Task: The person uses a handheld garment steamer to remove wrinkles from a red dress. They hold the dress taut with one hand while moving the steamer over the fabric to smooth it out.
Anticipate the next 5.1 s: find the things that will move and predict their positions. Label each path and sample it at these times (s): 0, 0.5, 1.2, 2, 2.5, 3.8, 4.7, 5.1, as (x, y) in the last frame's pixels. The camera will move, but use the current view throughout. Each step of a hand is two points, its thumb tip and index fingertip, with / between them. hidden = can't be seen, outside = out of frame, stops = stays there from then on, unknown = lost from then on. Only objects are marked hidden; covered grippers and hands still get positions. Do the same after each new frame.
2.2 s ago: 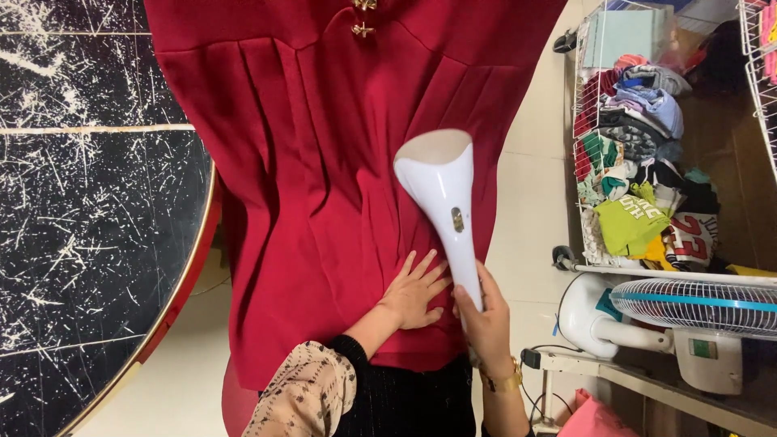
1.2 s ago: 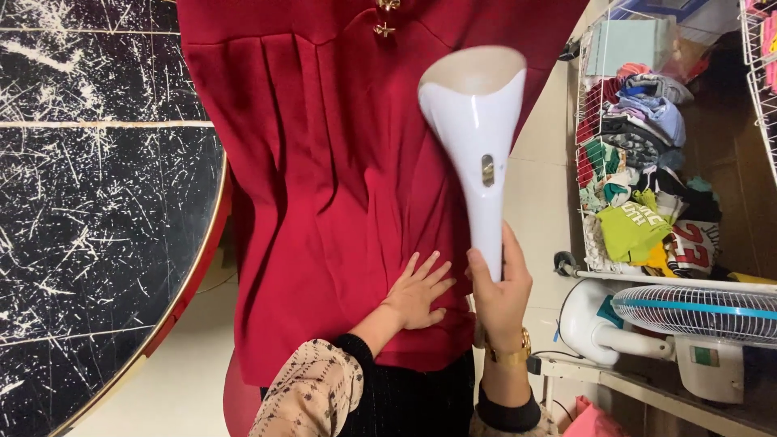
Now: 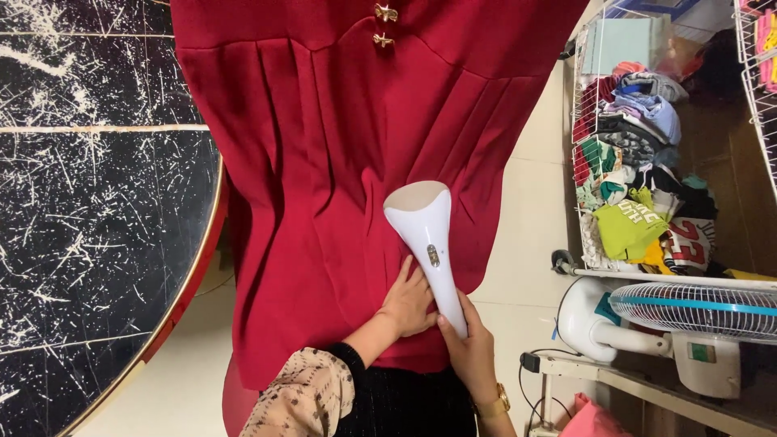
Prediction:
white handheld garment steamer: (427, 243) (445, 183) (448, 157) (424, 234) (449, 176) (497, 71) (425, 190) (412, 223)
left hand: (444, 315)/(446, 277) (439, 305)/(432, 261) stops
right hand: (441, 317)/(454, 289) (453, 269)/(467, 237) (452, 247)/(476, 215) (438, 309)/(449, 279) (454, 264)/(470, 233) (490, 189)/(513, 152) (437, 274)/(454, 243) (431, 300)/(442, 269)

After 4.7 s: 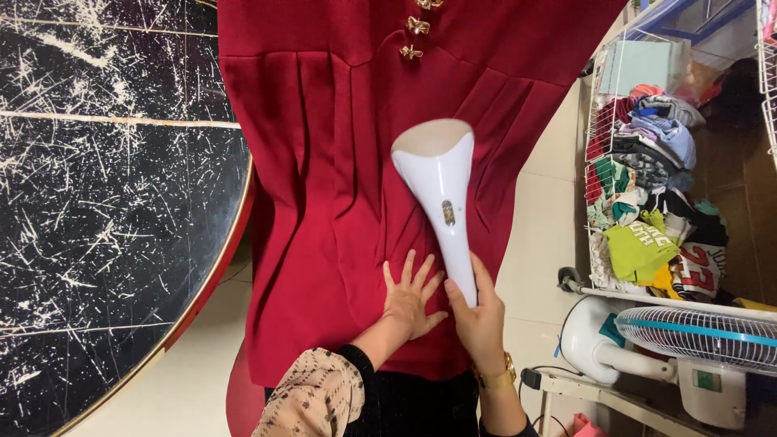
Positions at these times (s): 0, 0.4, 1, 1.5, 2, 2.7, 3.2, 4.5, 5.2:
white handheld garment steamer: (443, 198) (427, 229) (463, 136) (438, 175) (423, 236) (478, 168) (486, 176) (502, 162) (510, 217)
right hand: (450, 282)/(468, 252) (442, 308)/(454, 277) (462, 236)/(489, 204) (445, 263)/(467, 232) (439, 313)/(451, 282) (477, 268)/(499, 234) (484, 264)/(508, 237) (496, 258)/(520, 229) (506, 300)/(513, 278)

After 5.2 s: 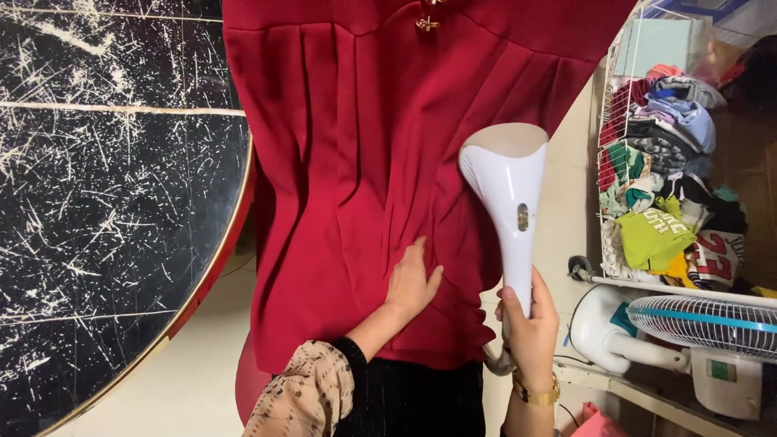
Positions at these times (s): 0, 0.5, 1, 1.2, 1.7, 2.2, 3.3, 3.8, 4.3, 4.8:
white handheld garment steamer: (512, 202) (519, 208) (517, 208) (500, 212) (461, 219) (480, 167) (549, 126) (495, 208) (591, 224) (572, 228)
red pleated dress: (391, 178) (388, 178) (388, 179) (385, 177) (387, 177) (383, 174) (383, 175) (384, 177) (375, 179) (373, 178)
left hand: (439, 267)/(423, 237) (433, 250)/(428, 257) (411, 261)/(408, 258) (419, 262)/(415, 247) (446, 282)/(445, 242) (442, 283)/(444, 242) (451, 284)/(446, 241) (496, 289)/(509, 248) (486, 269)/(501, 251) (484, 269)/(487, 271)
right hand: (508, 286)/(515, 264) (511, 294)/(521, 268) (511, 293)/(519, 270) (500, 295)/(510, 269) (470, 295)/(483, 268) (481, 254)/(500, 228) (536, 229)/(545, 204) (504, 290)/(507, 262) (572, 303)/(567, 301) (559, 308)/(555, 295)

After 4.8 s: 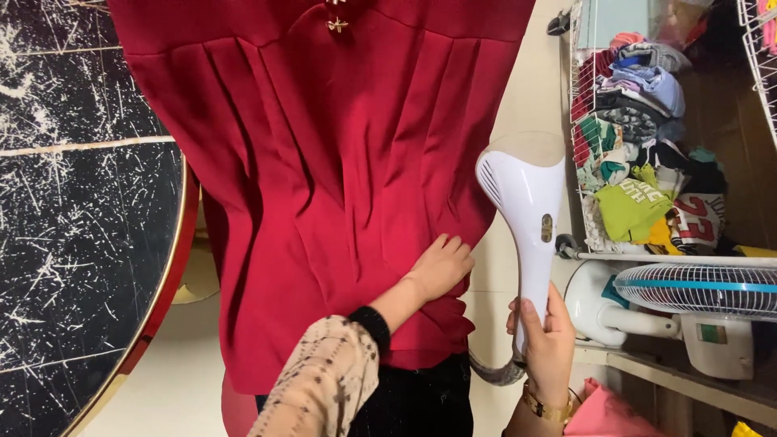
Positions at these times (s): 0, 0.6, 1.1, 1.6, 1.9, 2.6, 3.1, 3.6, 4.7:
white handheld garment steamer: (532, 215) (462, 200) (473, 125) (442, 199) (442, 228) (448, 184) (464, 138) (452, 141) (426, 230)
left hand: (460, 263)/(464, 264) (438, 282)/(448, 249) (436, 278)/(446, 247) (438, 280)/(447, 247) (439, 279)/(444, 251) (439, 279)/(448, 248) (438, 278)/(448, 248) (437, 279)/(447, 249) (438, 282)/(443, 255)
right hand: (526, 298)/(523, 285) (475, 280)/(477, 255) (478, 224)/(495, 192) (454, 279)/(462, 252) (456, 302)/(465, 274) (457, 268)/(467, 238) (471, 236)/(489, 203) (460, 235)/(478, 202) (442, 306)/(451, 279)

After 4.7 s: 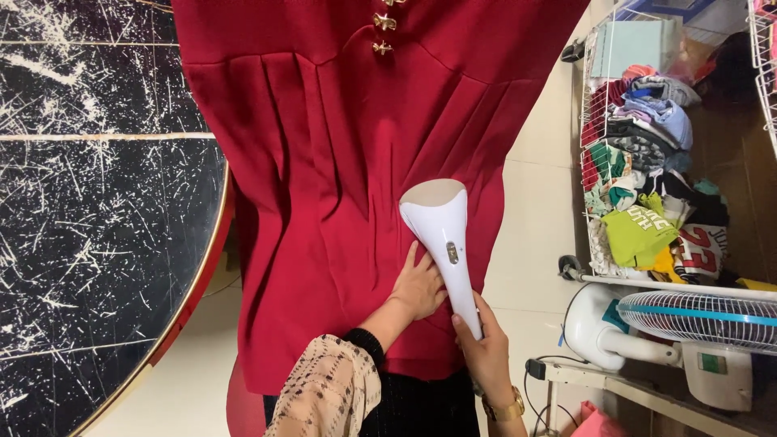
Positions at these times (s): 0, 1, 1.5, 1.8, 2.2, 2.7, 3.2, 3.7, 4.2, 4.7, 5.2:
white handheld garment steamer: (444, 240) (476, 149) (442, 167) (430, 208) (431, 219) (441, 138) (411, 191) (415, 228) (429, 220) (420, 213) (393, 183)
red pleated dress: (368, 189) (372, 189) (375, 185) (375, 187) (376, 187) (377, 187) (375, 188) (381, 188) (379, 184) stops
left hand: (449, 293)/(454, 267) (450, 291)/(459, 263) (444, 288)/(447, 255) (440, 290)/(441, 252) (423, 287)/(412, 242) (417, 292)/(421, 257) (416, 290)/(419, 256) (354, 246)/(327, 217) (311, 236)/(307, 237) (359, 253)/(363, 237) (395, 279)/(391, 230)
right hand: (456, 316)/(466, 291) (476, 248)/(499, 216) (452, 253)/(472, 223) (442, 284)/(456, 256) (443, 295)/(454, 267) (449, 240)/(469, 204) (430, 271)/(446, 240) (438, 301)/(447, 274) (448, 297)/(456, 269) (441, 295)/(449, 262) (420, 265)/(432, 231)

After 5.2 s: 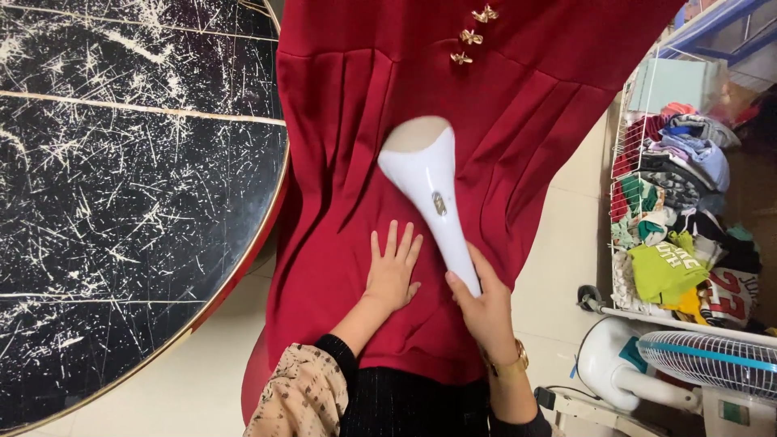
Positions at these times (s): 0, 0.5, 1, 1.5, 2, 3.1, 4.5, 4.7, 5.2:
white handheld garment steamer: (432, 191) (435, 156) (418, 227) (458, 173) (454, 186) (464, 196) (439, 209) (435, 225) (455, 205)
right hand: (450, 272)/(465, 241) (448, 246)/(465, 214) (440, 300)/(450, 271) (471, 259)/(489, 230) (464, 269)/(481, 241) (472, 277)/(488, 250) (454, 286)/(469, 259) (454, 299)/(467, 272) (466, 283)/(482, 258)

